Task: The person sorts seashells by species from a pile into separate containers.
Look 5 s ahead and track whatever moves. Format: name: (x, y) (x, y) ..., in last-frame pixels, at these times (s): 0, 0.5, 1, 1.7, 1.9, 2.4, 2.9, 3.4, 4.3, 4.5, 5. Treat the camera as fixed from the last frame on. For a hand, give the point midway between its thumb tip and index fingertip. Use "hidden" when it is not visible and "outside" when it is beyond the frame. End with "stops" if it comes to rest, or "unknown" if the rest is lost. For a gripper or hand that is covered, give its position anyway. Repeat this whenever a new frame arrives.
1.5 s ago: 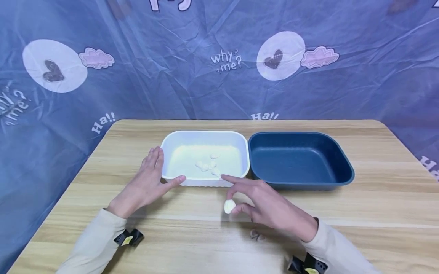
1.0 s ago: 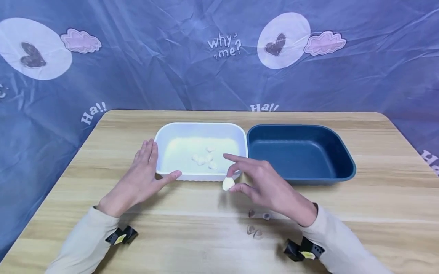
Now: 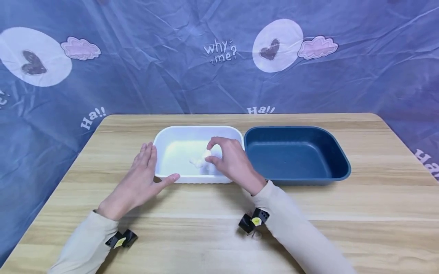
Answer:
small gray-white seashell: (264, 217) (264, 217) (264, 217) (264, 217) (264, 217) (264, 217) (264, 217) (265, 217) (295, 184) (300, 164) (294, 153)
right hand: (209, 155) (205, 152) (201, 154) (229, 163) (246, 174) (265, 213) (269, 221) (269, 221) (299, 188) (305, 168) (299, 153)

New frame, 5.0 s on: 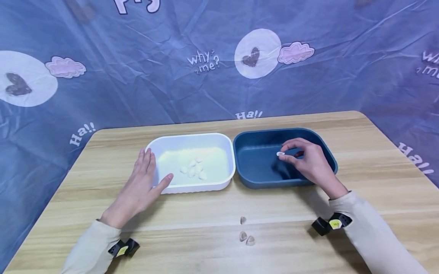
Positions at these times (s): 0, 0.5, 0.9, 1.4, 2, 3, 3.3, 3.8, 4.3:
small gray-white seashell: (280, 154) (275, 162) stops
right hand: (285, 154) (287, 155) (293, 156) (280, 179) (257, 236) (251, 245) (247, 230) (246, 224) (249, 227)

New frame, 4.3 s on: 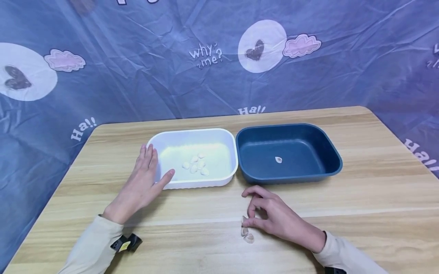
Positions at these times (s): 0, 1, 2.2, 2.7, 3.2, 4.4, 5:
small brown seashell: (244, 219) (240, 223) (292, 157) (290, 153) (288, 162) stops
right hand: (252, 225) (243, 229) (297, 160) (297, 154) (296, 152) (245, 242) (245, 241)

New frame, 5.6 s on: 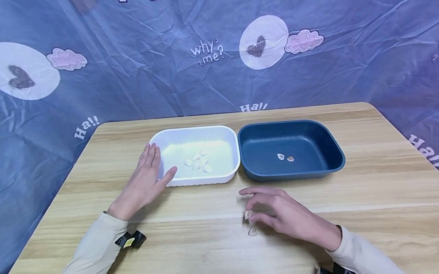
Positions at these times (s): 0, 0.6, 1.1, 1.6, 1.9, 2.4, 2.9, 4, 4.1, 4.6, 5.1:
small brown seashell: (248, 215) (263, 190) (280, 154) (272, 150) (269, 149) (269, 155) stops
right hand: (253, 220) (268, 193) (287, 157) (278, 152) (276, 151) (282, 147) (288, 164) (258, 240) stops

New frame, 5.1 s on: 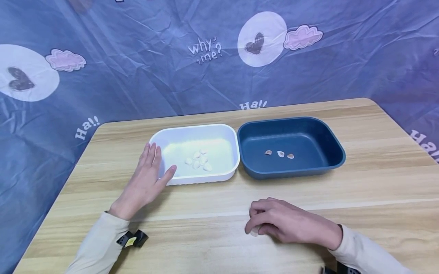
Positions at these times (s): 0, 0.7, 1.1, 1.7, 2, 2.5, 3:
tan ribbed seashell: (254, 231) (256, 226) (256, 224) (262, 210) (276, 183) (280, 154) (277, 155)
right hand: (256, 237) (259, 232) (259, 229) (266, 216) (279, 189) (285, 157) (282, 154)

